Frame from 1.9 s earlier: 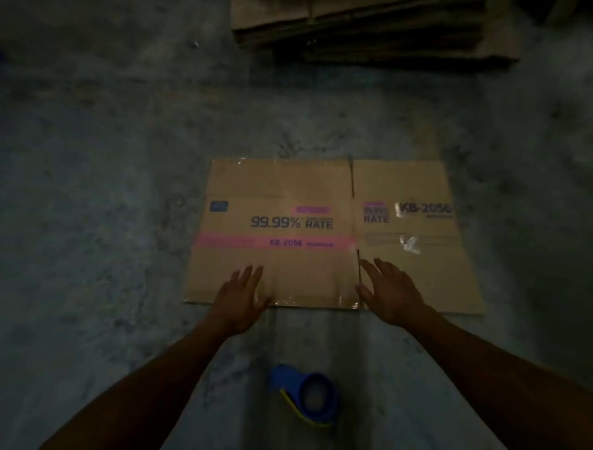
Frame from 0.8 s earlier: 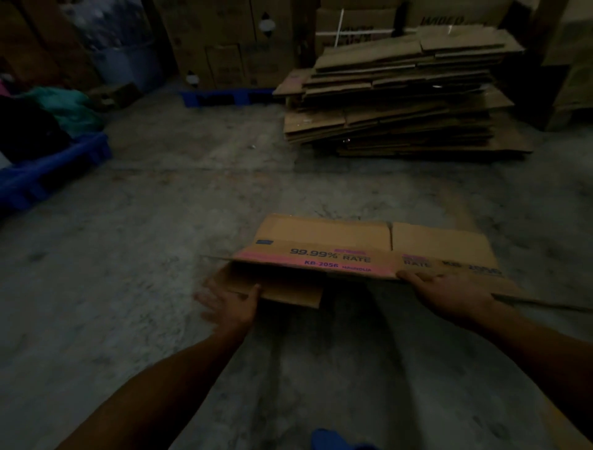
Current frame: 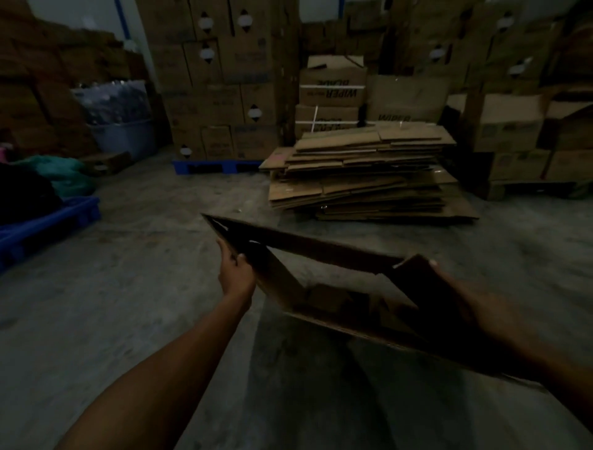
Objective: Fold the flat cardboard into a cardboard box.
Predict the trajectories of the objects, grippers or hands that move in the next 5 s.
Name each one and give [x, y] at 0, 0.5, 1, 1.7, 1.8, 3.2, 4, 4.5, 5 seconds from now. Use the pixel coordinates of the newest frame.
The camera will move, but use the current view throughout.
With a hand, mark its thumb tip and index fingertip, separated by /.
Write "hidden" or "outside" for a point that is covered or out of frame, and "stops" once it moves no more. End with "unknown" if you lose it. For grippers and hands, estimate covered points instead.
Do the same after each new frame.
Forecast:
brown cardboard box with pink stripe: [357, 292] [361, 275] [353, 301] [351, 319] [348, 323] [342, 316] [334, 323] [339, 377] [348, 362]
left hand: [240, 255]/[217, 237] [260, 186]/[271, 182] [299, 232]/[280, 245] [317, 313]/[296, 290] [316, 318]/[297, 295] [275, 266]/[262, 252] [266, 280]/[250, 264] [277, 337]/[256, 318] [289, 331]/[272, 311]
right hand: [430, 312]/[435, 257] [475, 187]/[471, 168] [433, 185]/[426, 203] [386, 259]/[386, 259] [375, 218]/[373, 195] [403, 267]/[422, 256] [394, 281]/[413, 264] [393, 338]/[409, 320] [404, 334]/[417, 315]

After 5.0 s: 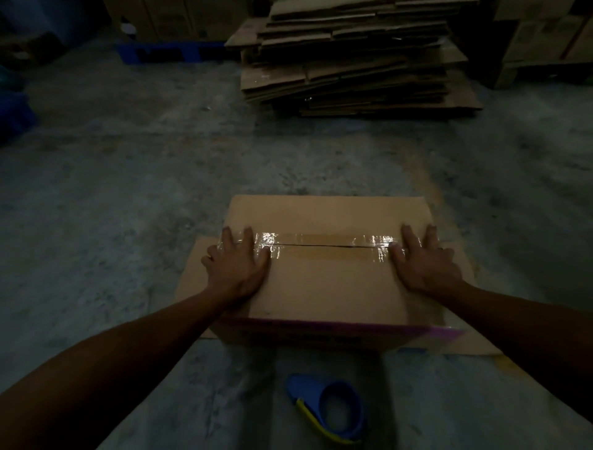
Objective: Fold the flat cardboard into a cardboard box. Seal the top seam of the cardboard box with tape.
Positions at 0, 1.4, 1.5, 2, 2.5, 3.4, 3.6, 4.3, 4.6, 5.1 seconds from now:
brown cardboard box with pink stripe: [332, 274] [329, 285] [328, 287] [330, 304] [337, 286] [337, 286] [337, 286] [337, 286] [337, 286] [333, 282]
yellow and blue tape dispenser: [328, 406] [318, 396] [320, 406] [317, 286] [355, 229] [344, 233] [349, 240] [289, 239] [287, 241] [282, 241]
left hand: [268, 247]/[248, 227] [278, 268]/[271, 240] [280, 271]/[272, 243] [273, 270]/[274, 254] [300, 199]/[313, 225] [280, 217]/[284, 223] [242, 224]/[245, 232] [205, 245]/[206, 252] [213, 258]/[215, 258] [234, 252]/[231, 229]
right hand: [391, 243]/[405, 224] [310, 436]/[290, 382] [310, 424]/[295, 382] [303, 266]/[283, 246] [351, 196]/[330, 193] [333, 215]/[313, 195] [336, 224]/[317, 208] [271, 231]/[261, 219] [270, 234]/[260, 222] [261, 240]/[253, 223]

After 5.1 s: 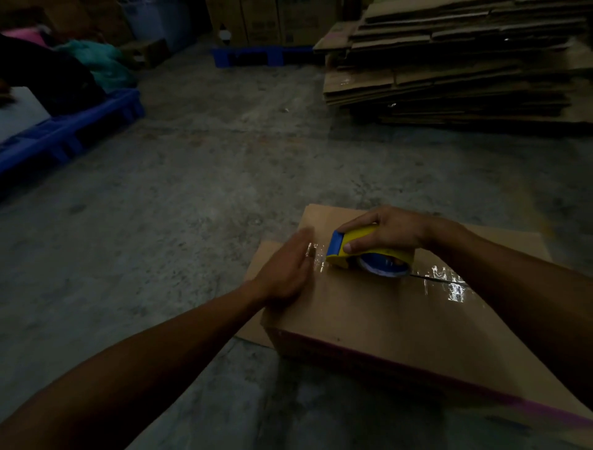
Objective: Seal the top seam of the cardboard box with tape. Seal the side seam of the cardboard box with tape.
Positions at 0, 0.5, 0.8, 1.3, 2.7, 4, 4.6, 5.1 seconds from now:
brown cardboard box with pink stripe: [417, 306] [418, 305] [421, 308] [429, 307] [474, 310] [381, 332] [493, 378] [493, 378]
yellow and blue tape dispenser: [371, 251] [450, 269] [447, 268] [540, 288] outside [591, 258] [567, 209] [589, 203]
left hand: [309, 254]/[307, 229] [320, 269]/[315, 236] [366, 278]/[370, 245] [385, 283]/[381, 248] [543, 314]/[526, 275] [476, 324]/[469, 316] [494, 154]/[488, 199] [486, 162]/[499, 186]
right hand: [345, 246]/[335, 227] [426, 272]/[402, 249] [421, 271]/[401, 251] [519, 294]/[486, 272] outside [559, 238]/[536, 220] [584, 166]/[548, 147] outside/[556, 140]

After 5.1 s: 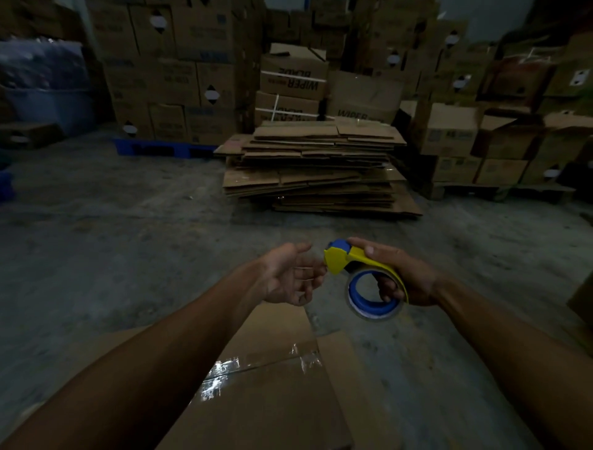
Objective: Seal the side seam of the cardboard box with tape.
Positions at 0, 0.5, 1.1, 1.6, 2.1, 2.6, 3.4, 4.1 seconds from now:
brown cardboard box with pink stripe: [250, 385] [250, 385] [252, 389] [245, 390] [235, 393] [222, 415] [247, 384] [256, 406]
yellow and blue tape dispenser: [367, 276] [351, 330] [320, 352] [319, 357] [318, 360] [343, 423] [339, 366] [372, 437]
left hand: [316, 252]/[323, 268] [308, 279]/[312, 285] [298, 293]/[299, 296] [292, 294]/[287, 286] [302, 305]/[303, 299] [297, 307]/[299, 295] [318, 326]/[330, 311] [315, 327]/[325, 311]
right hand: [364, 249]/[347, 239] [336, 317]/[336, 292] [301, 330]/[312, 310] [300, 333]/[310, 315] [297, 332]/[303, 336] [320, 392]/[327, 370] [312, 333]/[322, 340] [353, 412]/[359, 385]

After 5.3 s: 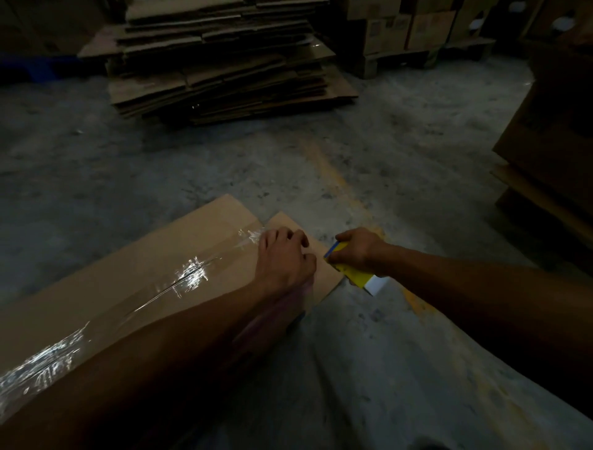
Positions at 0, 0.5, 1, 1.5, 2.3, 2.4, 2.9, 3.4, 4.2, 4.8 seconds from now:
brown cardboard box with pink stripe: [167, 311] [192, 314] [186, 328] [178, 329] [218, 285] [230, 281] [235, 281] [239, 285] [244, 288] [244, 288]
yellow and blue tape dispenser: [357, 266] [332, 254] [314, 242] [253, 219] [200, 244] [204, 239] [229, 212] [239, 221] [290, 207] [299, 203]
left hand: [310, 255]/[304, 244] [261, 222]/[256, 222] [255, 217]/[240, 197] [209, 302]/[215, 262] [277, 306]/[273, 274] [297, 288]/[289, 264] [305, 269]/[302, 241] [231, 327]/[232, 276] [231, 194]/[245, 218] [247, 212]/[250, 218]
right hand: [324, 257]/[338, 236] [307, 238]/[317, 220] [292, 228]/[301, 209] [229, 214]/[236, 185] [161, 243]/[163, 210] [177, 233]/[172, 206] [201, 195]/[196, 172] [212, 204]/[206, 183] [285, 168]/[290, 188] [281, 166]/[264, 176]

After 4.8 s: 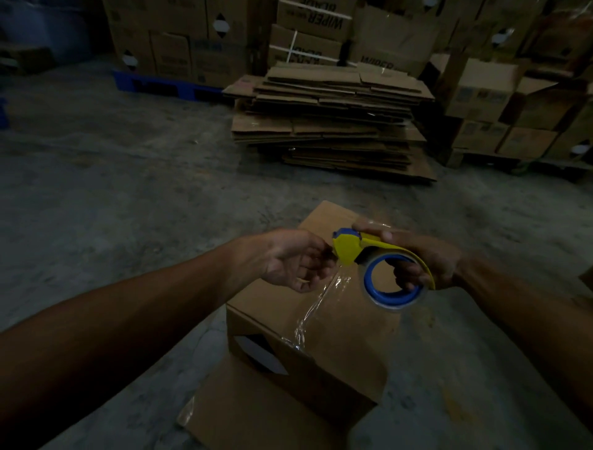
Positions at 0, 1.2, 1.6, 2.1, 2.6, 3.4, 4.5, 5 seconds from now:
brown cardboard box with pink stripe: [320, 315] [320, 315] [320, 315] [322, 319] [324, 298] [322, 297] [318, 290] [325, 290]
yellow and blue tape dispenser: [384, 266] [329, 355] [331, 355] [323, 355] [320, 333] [354, 349] [387, 375] [432, 387]
left hand: [330, 256]/[333, 263] [222, 292]/[221, 301] [229, 308]/[227, 319] [275, 317]/[290, 295] [274, 294]/[287, 273] [303, 306]/[317, 286] [298, 297]/[311, 279] [359, 351]/[360, 310]
right hand: [379, 232]/[360, 233] [312, 338]/[300, 314] [309, 337]/[298, 313] [296, 341]/[289, 318] [299, 321]/[292, 301] [328, 329]/[321, 312] [359, 360]/[347, 337] [395, 368]/[398, 356]

